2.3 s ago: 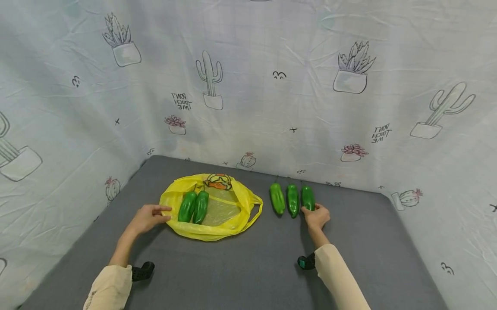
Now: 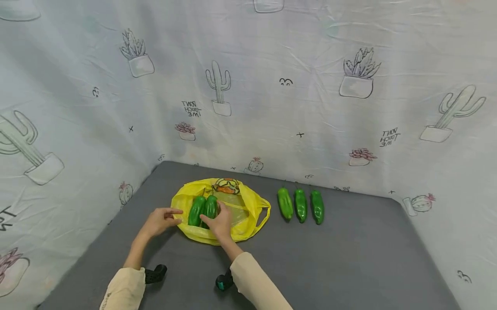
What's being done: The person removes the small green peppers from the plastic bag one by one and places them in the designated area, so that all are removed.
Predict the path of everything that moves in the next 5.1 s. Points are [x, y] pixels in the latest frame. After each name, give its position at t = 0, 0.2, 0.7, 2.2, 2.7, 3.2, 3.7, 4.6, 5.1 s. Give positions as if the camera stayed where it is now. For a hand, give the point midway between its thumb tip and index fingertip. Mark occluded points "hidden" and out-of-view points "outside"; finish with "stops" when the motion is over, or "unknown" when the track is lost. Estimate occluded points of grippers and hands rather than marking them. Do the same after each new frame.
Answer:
small green pepper: [210, 209] [209, 209] [212, 209] [232, 202] [252, 203] [270, 212] [286, 232] [291, 252] [291, 250]
right hand: [205, 209] [203, 211] [206, 215] [229, 211] [248, 212] [265, 223] [282, 244] [290, 266] [289, 263]

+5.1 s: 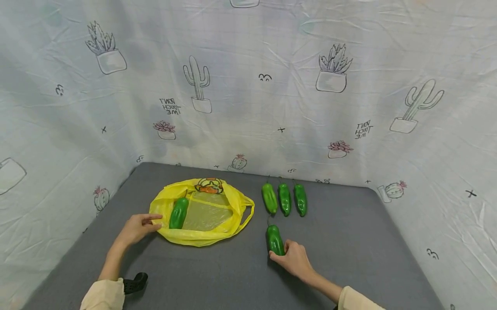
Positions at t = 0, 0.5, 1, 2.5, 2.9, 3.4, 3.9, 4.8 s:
right hand: [275, 257] [272, 258] [271, 257] [274, 242] [250, 238] [219, 220] [193, 213] [183, 209]

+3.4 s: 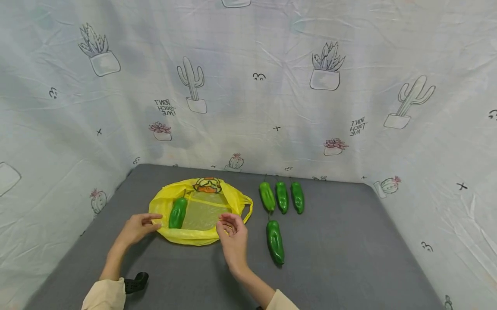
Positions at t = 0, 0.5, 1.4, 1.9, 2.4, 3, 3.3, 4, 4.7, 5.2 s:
small green pepper: [177, 214] [177, 214] [177, 214] [179, 214] [184, 213] [189, 208] [192, 208] [200, 210] [207, 212] [247, 216]
right hand: [217, 220] [191, 213] [181, 210] [176, 215] [177, 218] [183, 213] [186, 211] [194, 214] [202, 218] [242, 221]

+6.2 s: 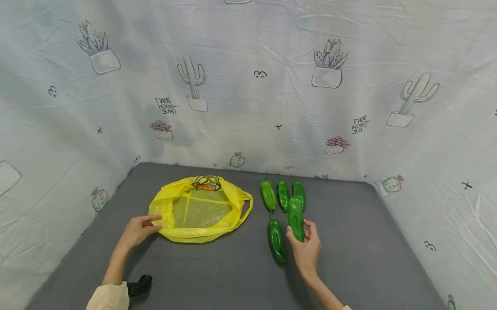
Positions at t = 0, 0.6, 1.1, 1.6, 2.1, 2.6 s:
small green pepper: [296, 220] [304, 228] [300, 235] [296, 235] stops
right hand: [291, 226] [301, 233] [297, 242] stops

